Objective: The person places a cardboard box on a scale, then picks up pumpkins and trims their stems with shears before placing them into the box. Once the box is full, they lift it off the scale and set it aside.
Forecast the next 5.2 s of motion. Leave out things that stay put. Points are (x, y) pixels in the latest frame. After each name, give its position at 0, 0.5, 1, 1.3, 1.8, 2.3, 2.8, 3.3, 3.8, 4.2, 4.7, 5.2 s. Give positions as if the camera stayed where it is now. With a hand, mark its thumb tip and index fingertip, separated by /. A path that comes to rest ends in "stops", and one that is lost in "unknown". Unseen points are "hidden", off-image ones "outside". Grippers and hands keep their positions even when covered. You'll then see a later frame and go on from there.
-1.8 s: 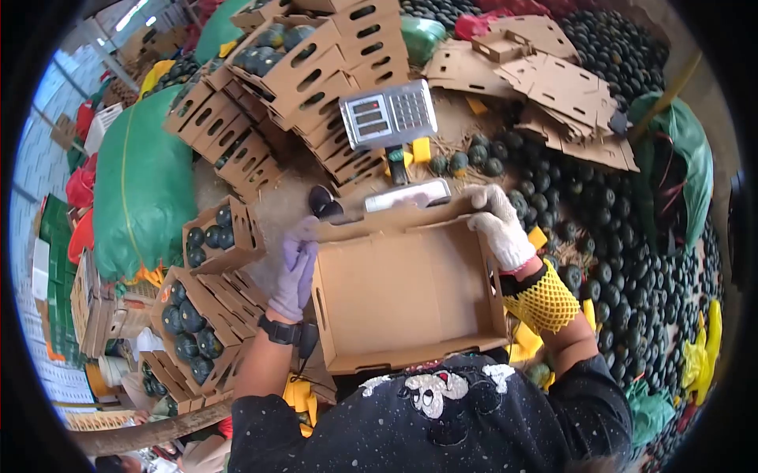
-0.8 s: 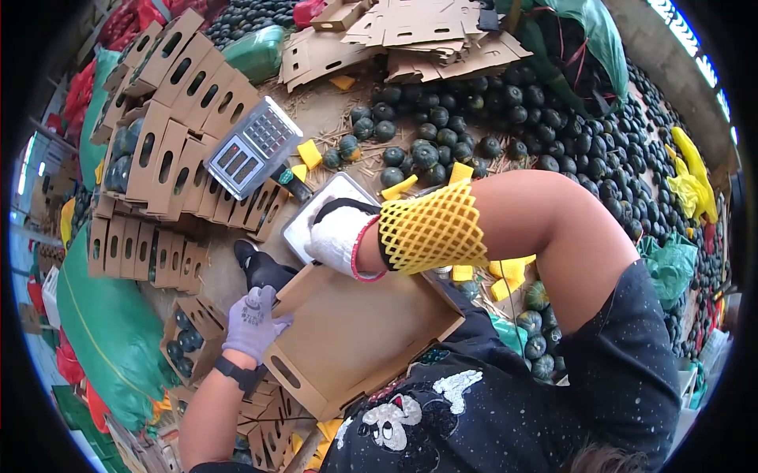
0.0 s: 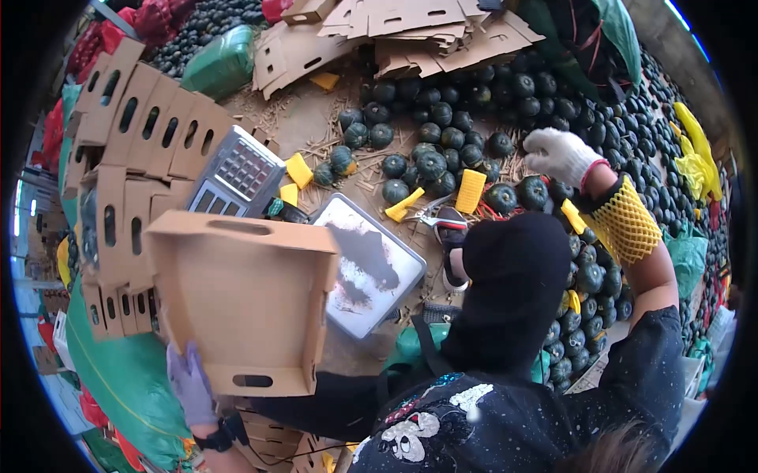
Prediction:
open cardboard box: (243, 302) (351, 276) stops
dark green pumpkin: hidden (419, 169) (346, 226) stops
dark green pumpkin: hidden (414, 144) (411, 147) (409, 149) (377, 238) (381, 247) stops
dark green pumpkin: (396, 190) (396, 190) (396, 190) (396, 190) (386, 196) (334, 231) (326, 252) stops
dark green pumpkin: (355, 135) (355, 135) (355, 135) (355, 135) (355, 135) (355, 135) (344, 142) (355, 277) (361, 272) stops
dark green pumpkin: (351, 119) (351, 119) (351, 119) (351, 119) (351, 119) (351, 119) (351, 119) (344, 128) (375, 146) (329, 296) (335, 291) (339, 291)
dark green pumpkin: (377, 114) (377, 114) (377, 114) (377, 114) (377, 114) (377, 114) (377, 114) (377, 114) (377, 114) (378, 119) (379, 127) (394, 173)
left hand: (191, 351)/(181, 342) (302, 277)/(297, 260) (342, 221)/(330, 218) (344, 224)/(335, 217) (391, 242)/(369, 227) (329, 222)/(318, 220) (339, 229)/(310, 221) (366, 273)/(347, 263) (366, 228)/(331, 214) (322, 292)/(315, 296) (334, 286)/(318, 274) (366, 229)/(347, 216)
right hand: (532, 162)/(530, 148) (423, 177)/(409, 157) (403, 151)/(401, 142) (404, 158)/(403, 144) (390, 203)/(375, 194) (341, 162)/(331, 152) (346, 140)/(339, 139) (348, 140)/(333, 124) (389, 127)/(369, 136) (366, 123)/(359, 110) (375, 138)/(371, 119) (399, 154)/(386, 157)

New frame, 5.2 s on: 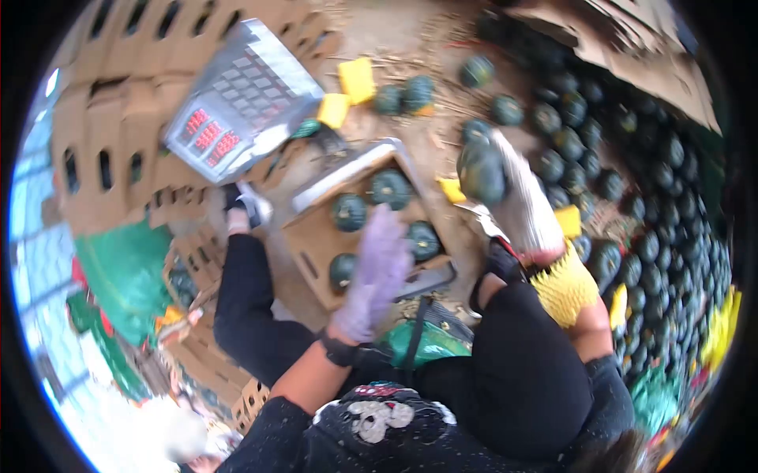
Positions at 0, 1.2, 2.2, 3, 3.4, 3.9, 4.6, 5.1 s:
dark green pumpkin: (348, 212) (348, 212) (345, 213) (449, 179) (494, 166) stops
dark green pumpkin: (481, 169) (316, 229) stops
ribbed green pumpkin: (476, 71) (476, 71) (305, 266) (350, 208) stops
metal pruning shears: (487, 221) (487, 221) (487, 221) (487, 221) (494, 222) (494, 223) (436, 224) (431, 239)
left hand: (404, 254)/(387, 213) (326, 241)/(292, 225) (274, 256)/(308, 237) (353, 259)/(357, 244) (425, 255)/(411, 219) (423, 254)/(408, 221) (421, 253)/(403, 217) (418, 249)/(408, 219)
right hand: (504, 154)/(482, 142) (499, 201)/(504, 175) (358, 242)/(320, 216) (490, 153)/(489, 133) (492, 239)/(495, 201) (499, 245)/(491, 197) (457, 223)/(454, 214) (460, 253)/(458, 240)

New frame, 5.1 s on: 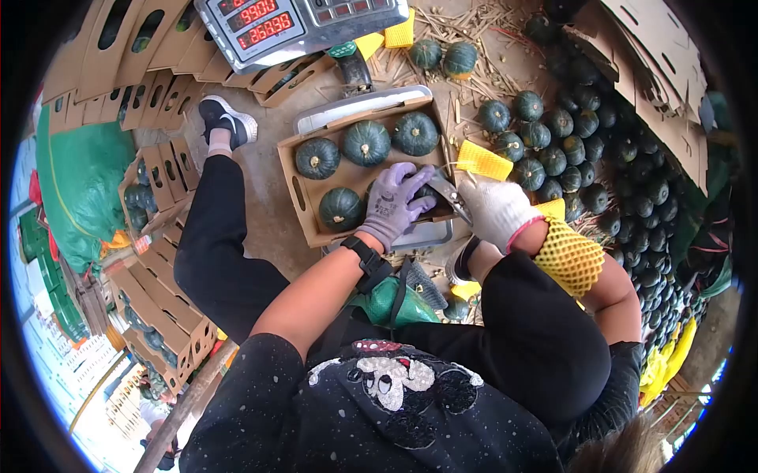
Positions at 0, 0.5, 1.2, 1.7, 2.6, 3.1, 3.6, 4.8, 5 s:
metal pruning shears: (448, 193) (636, 203) (424, 143) (437, 143) (364, 170) (398, 206) (401, 174) (331, 216) (337, 220)
left hand: (429, 200)/(429, 167) (491, 283)/(488, 260) (414, 144)/(408, 117) (383, 166)/(381, 164) (360, 152)/(358, 134) (388, 220)/(380, 189) (393, 246)/(386, 221) (345, 221)/(319, 195) (343, 221)/(327, 195)
right hand: (473, 214)/(473, 201) (654, 222)/(655, 200) (460, 149)/(445, 124) (469, 154)/(457, 129) (394, 183)/(388, 155) (431, 199)/(406, 181) (429, 177)/(415, 150) (371, 195)/(346, 189) (370, 203)/(352, 188)

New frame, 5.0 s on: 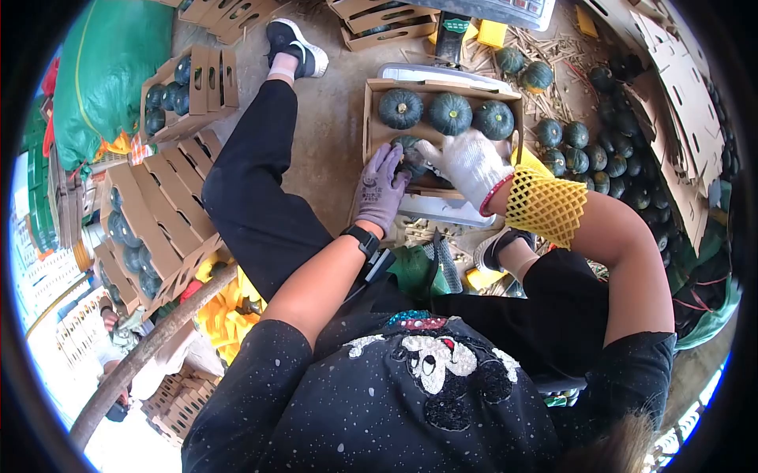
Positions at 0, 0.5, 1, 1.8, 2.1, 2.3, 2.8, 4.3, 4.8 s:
dark green pumpkin: (407, 157) (410, 156) (409, 155) (430, 158) stops
metal pruning shears: (431, 164) (433, 149) (418, 176) (430, 113) (411, 114) (438, 107) hidden (539, 185) (539, 185)
left hand: (405, 176)/(398, 146) (410, 174)/(400, 145) (399, 175)/(397, 160) (402, 124)/(395, 92) (397, 120)/(397, 93) (385, 104)/(385, 95) (403, 112)/(401, 108) (357, 168)/(358, 152) (380, 130)/(379, 136)
right hand: (449, 164)/(434, 145) (464, 150)/(447, 135) (450, 186)/(432, 163) (450, 109)/(431, 90) (435, 130)/(424, 104) (446, 120)/(440, 96) (535, 202)/(531, 175) (572, 141)/(566, 126) (506, 174)/(505, 155)

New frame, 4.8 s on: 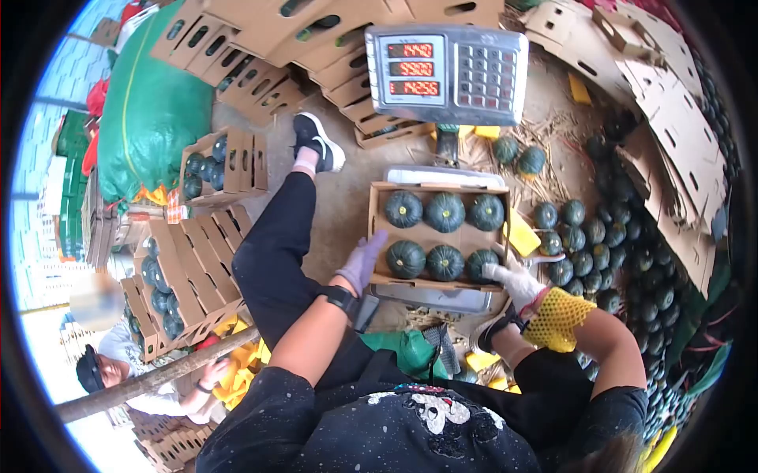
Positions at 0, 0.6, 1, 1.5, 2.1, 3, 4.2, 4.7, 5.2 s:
open cardboard box: (439, 236) (386, 254) (184, 342) (144, 300) (153, 290) stops
flat die-cut cardboard sheet: hidden hidden hidden hidden hidden (719, 161) (713, 114) (695, 150) (687, 127)
left hand: (381, 229)/(384, 232) (307, 305)/(334, 284) (194, 391)/(202, 356) (167, 324)/(165, 316) (197, 313)/(172, 310) (290, 251)/(240, 222) (360, 186)/(337, 158) (356, 190)/(328, 163) (372, 186)/(358, 153)
right hand: (490, 266)/(494, 247) (546, 220)/(518, 164) (129, 274)/(175, 188) (370, 469)/(398, 385) unknown

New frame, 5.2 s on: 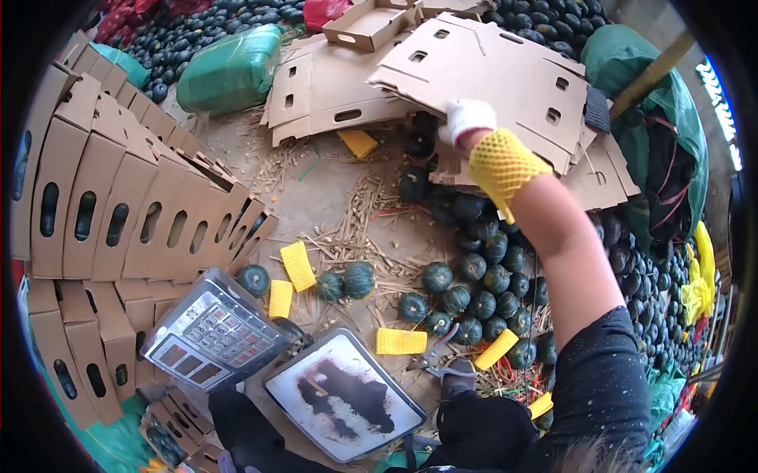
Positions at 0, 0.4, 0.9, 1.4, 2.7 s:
flat die-cut cardboard sheet: (488, 85) (476, 79) (478, 87) (518, 118) (711, 285)
flat die-cut cardboard sheet: (483, 95) (478, 85) (480, 94) (503, 120) (460, 427)
left hand: (248, 466)/(222, 454) (245, 461)/(224, 446) (247, 462)/(227, 448) outside/(227, 460) outside
right hand: (456, 111)/(456, 110) (458, 87)/(469, 82) (468, 127)/(476, 113) (583, 174)/(582, 157) unknown

